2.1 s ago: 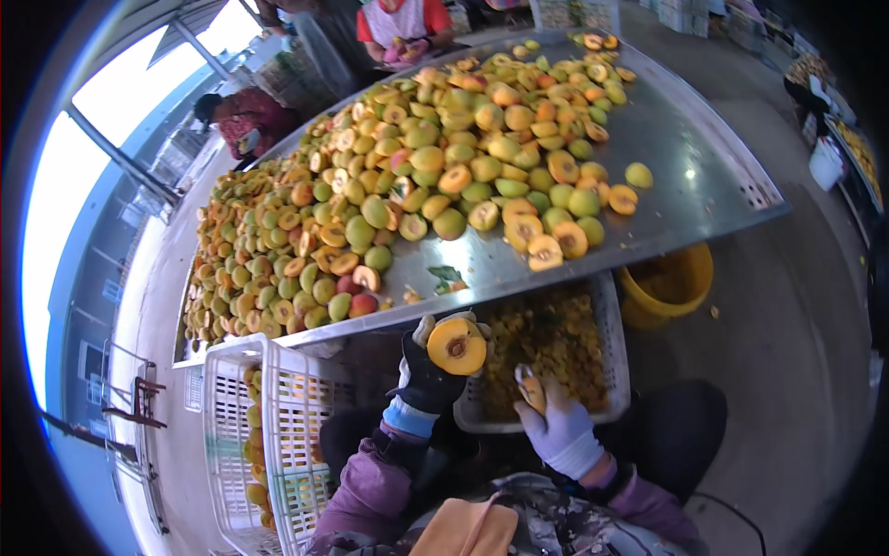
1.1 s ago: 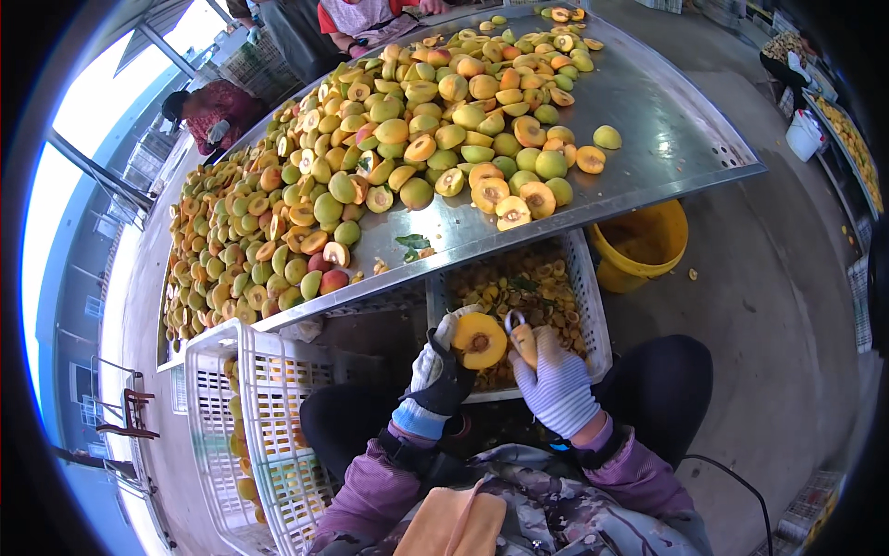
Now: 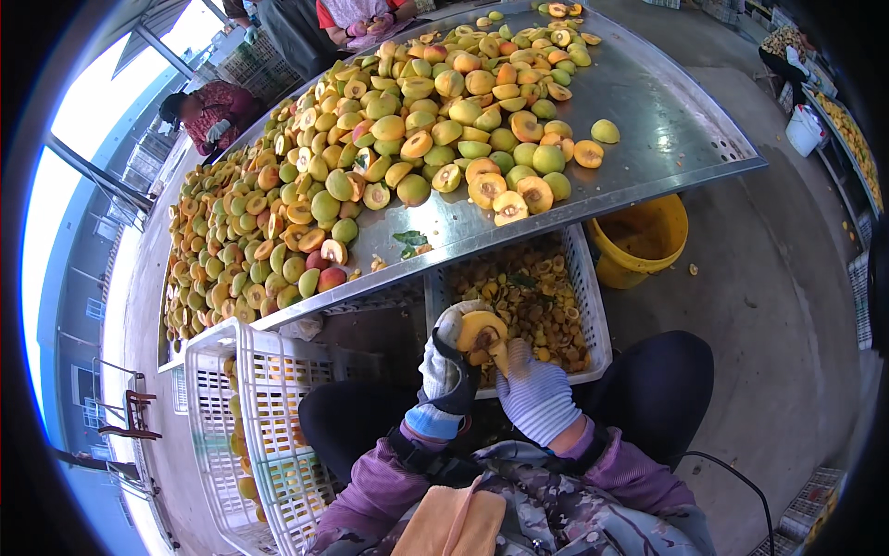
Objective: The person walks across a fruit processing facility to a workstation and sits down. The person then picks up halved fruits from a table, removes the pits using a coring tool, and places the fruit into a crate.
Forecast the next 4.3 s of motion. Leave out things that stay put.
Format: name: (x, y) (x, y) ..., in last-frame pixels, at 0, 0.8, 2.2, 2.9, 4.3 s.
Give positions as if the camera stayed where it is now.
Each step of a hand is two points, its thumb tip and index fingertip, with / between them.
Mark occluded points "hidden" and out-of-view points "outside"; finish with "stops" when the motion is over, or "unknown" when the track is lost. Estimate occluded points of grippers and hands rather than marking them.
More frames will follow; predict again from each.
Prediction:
wooden-handled coring tool: (497, 353) (488, 383) (547, 346) (494, 353) (499, 350)
yellow peach half: (481, 334) (496, 344) hidden hidden hidden
green-skinned peach half: (308, 282) (308, 282) hidden (452, 318) (492, 330)
left hand: (454, 320)/(479, 309) (472, 321)/(502, 326) (326, 283)/(310, 268) (412, 292)/(459, 289) (457, 316)/(484, 300)
right hand: (500, 373)/(511, 350) (470, 402)/(475, 375) (536, 348)/(536, 356) (490, 369)/(507, 354) (497, 372)/(510, 351)

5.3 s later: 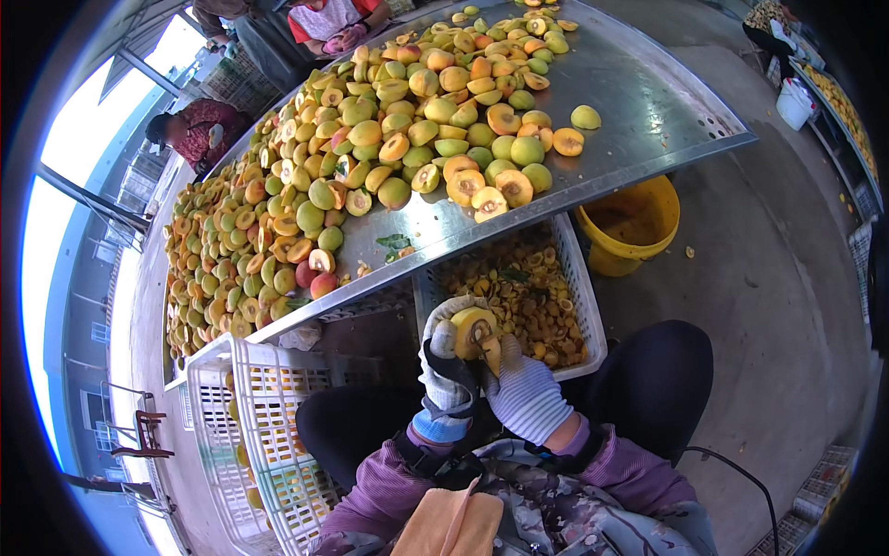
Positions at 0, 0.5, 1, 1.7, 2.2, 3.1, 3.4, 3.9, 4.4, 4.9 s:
wooden-handled coring tool: (489, 349) (488, 357) (488, 370) (485, 385) (522, 351) (499, 348) (464, 370) (472, 369) (475, 375) (479, 368)
green-skinned peach half: (472, 331) (479, 332) (482, 337) (490, 352) hidden hidden hidden hidden hidden hidden
red-skinned peach half: (322, 285) (322, 285) (322, 285) (322, 285) (322, 285) (338, 283) (424, 340) (454, 356) (458, 356) (470, 339)
left hand: (443, 323)/(470, 304) (465, 326)/(479, 309) (461, 311)/(493, 322) (464, 312)/(506, 339) (200, 378)/(189, 371) (294, 273)/(339, 256) (386, 309)/(430, 311) (423, 323)/(461, 326) (460, 341)/(458, 317) (442, 307)/(479, 319)
right hand: (486, 369)/(503, 347) (478, 382)/(486, 363) (477, 390)/(472, 373) (473, 410)/(477, 421) (513, 356)/(514, 365) (488, 364)/(500, 355) (463, 386)/(477, 364) (478, 384)/(490, 360) (476, 393)/(488, 371) (470, 386)/(477, 370)

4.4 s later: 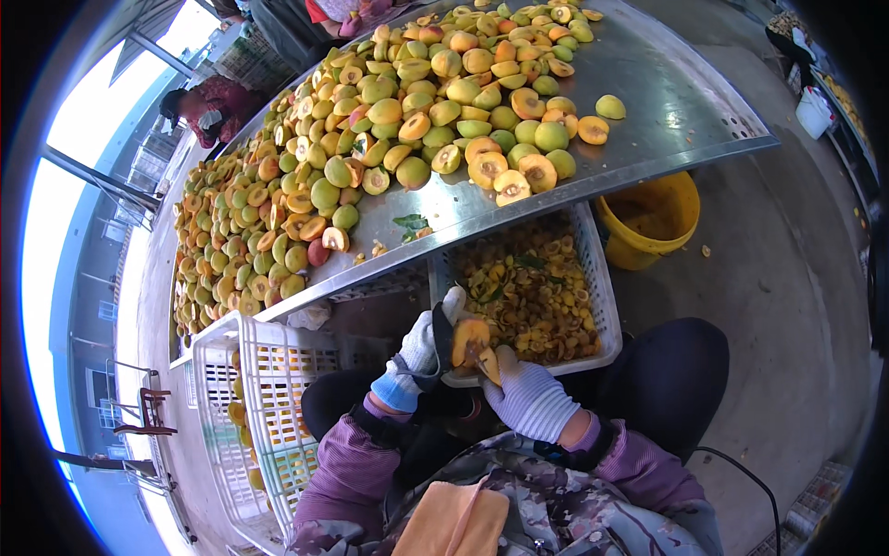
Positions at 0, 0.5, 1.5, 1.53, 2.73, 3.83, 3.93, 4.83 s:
wooden-handled coring tool: (488, 363) (493, 356) (495, 370) (495, 364) (531, 331) (486, 357) (484, 362) (501, 365)
red-skinned peach half: (471, 342) (485, 326) (504, 336) (503, 328) hidden hidden hidden hidden
orange peach half: (335, 239) (335, 239) (335, 239) (335, 239) (334, 231) (469, 322) (476, 327) (496, 314)
left hand: (474, 327)/(472, 302) (458, 291)/(495, 305) (514, 318)/(524, 349) (487, 299)/(515, 328) (337, 248)/(329, 231) (435, 310)/(476, 299) (449, 318)/(480, 302) (459, 276)/(511, 297)
right hand: (488, 381)/(501, 360) (482, 374)/(490, 357) (481, 392)/(487, 401) (484, 393)/(490, 401) (515, 348)/(520, 344) (486, 378)/(499, 351) (482, 382)/(492, 357) (488, 400)/(493, 406)

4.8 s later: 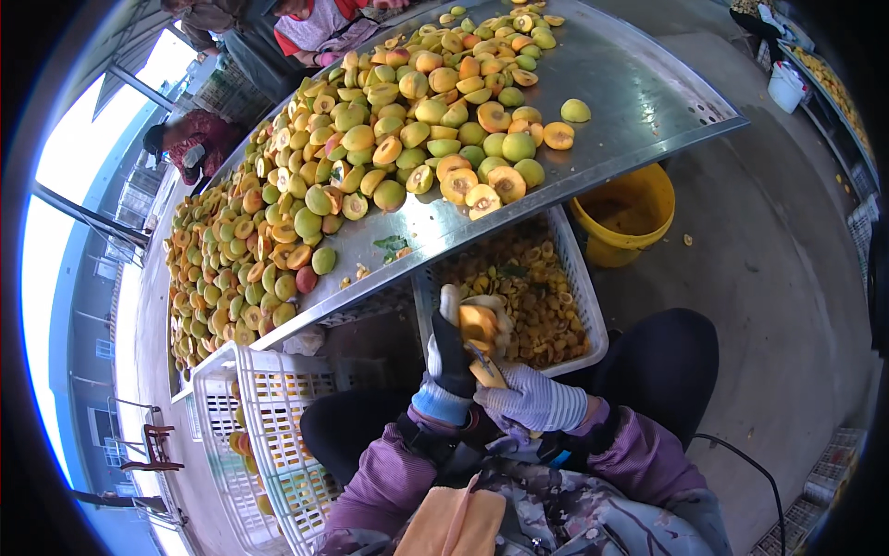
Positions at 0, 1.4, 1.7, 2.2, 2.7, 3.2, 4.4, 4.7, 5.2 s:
wooden-handled coring tool: (486, 373) (530, 319) (542, 312) (531, 322) (510, 329) (479, 349) (479, 351) (478, 356) (484, 363)
orange peach half: (476, 325) (434, 328) (508, 337) stops
small green peach half: (324, 260) (324, 260) (324, 260) (323, 261) (338, 255) (438, 331) (453, 337) (455, 341) (461, 339)
left hand: (438, 292)/(490, 308) (441, 324)/(451, 296) (414, 314)/(412, 297) (322, 284)/(318, 251) (320, 271)/(346, 243) (416, 336)/(450, 293) (411, 317)/(457, 306) (417, 324)/(458, 310) (438, 328)/(476, 309)
right hand: (476, 406)/(483, 412) (522, 340)/(532, 317) (532, 335)/(541, 318) (523, 345)/(534, 323) (505, 350)/(513, 323) (481, 368)/(496, 349) (476, 371)/(496, 345) (477, 376)/(492, 352) (477, 393)/(472, 392)

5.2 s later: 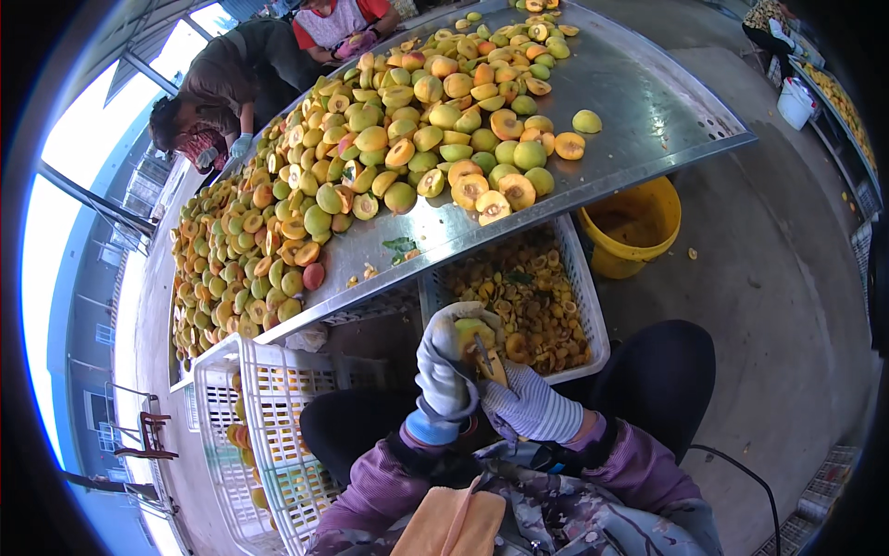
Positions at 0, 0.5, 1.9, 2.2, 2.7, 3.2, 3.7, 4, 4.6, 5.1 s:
wooden-handled coring tool: (490, 364) (493, 386) (546, 332) (503, 336) (485, 356) (486, 369) (492, 384) (484, 379) (537, 345) (541, 339)
large yellow-green peach half: (329, 199) (329, 199) (330, 201) (379, 259) (460, 340) (467, 344) (493, 336) (487, 345) hidden hidden
left hand: (448, 327)/(485, 311) (496, 336)/(500, 356) (334, 222)/(320, 189) (364, 283)/(381, 242) (441, 363)/(468, 306) (426, 322)/(477, 322) (499, 332)/(495, 340) (443, 315)/(502, 332) (211, 375)/(189, 367) (338, 218)/(340, 178)
right hand: (482, 394)/(476, 392) (475, 405)/(476, 402) (532, 350)/(535, 346) (498, 357)/(508, 337) (481, 376)/(501, 355) (479, 390)/(496, 364) (471, 397)/(471, 394) (479, 399)/(484, 412) (530, 344)/(527, 360) (528, 353)/(531, 348)

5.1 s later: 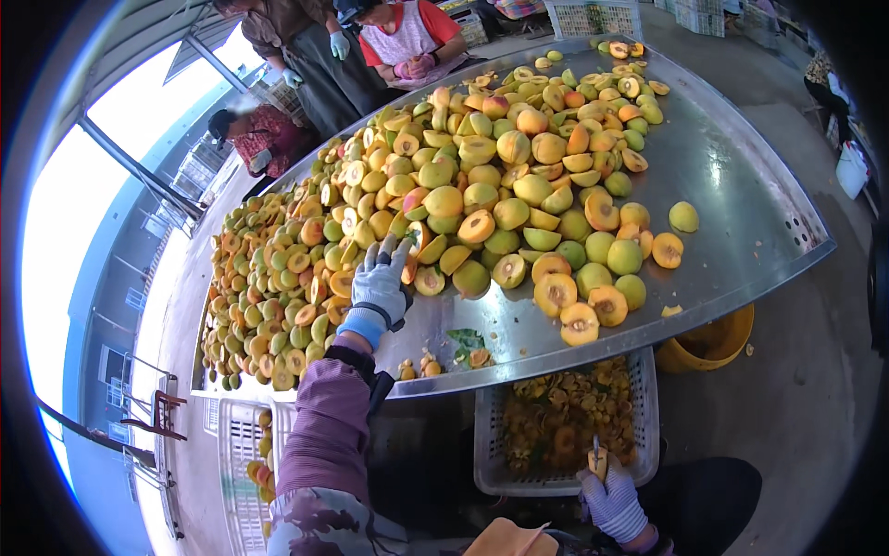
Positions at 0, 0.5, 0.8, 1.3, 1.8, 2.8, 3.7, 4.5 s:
wooden-handled coring tool: (597, 460) (571, 465) (555, 477) (559, 478) (551, 487) (548, 512) (576, 462) (625, 486)
orange-red peach half: (406, 265) (463, 358) (532, 442) (540, 462) (536, 464) (546, 466) (442, 404) (442, 404)
left hand: (398, 286)/(404, 240) (458, 364)/(465, 337) (535, 458)/(535, 430) (519, 478)/(558, 440) (525, 470)/(560, 453) (533, 469)/(576, 477) (304, 401)/(317, 389) (462, 417)/(459, 398)
right hand: (582, 474)/(585, 466) (556, 482)/(575, 466) (546, 492)/(570, 476) (548, 495)/(574, 477) (536, 507)/(553, 487) (536, 527)/(539, 543) (562, 478)/(567, 477) (610, 497)/(620, 490)

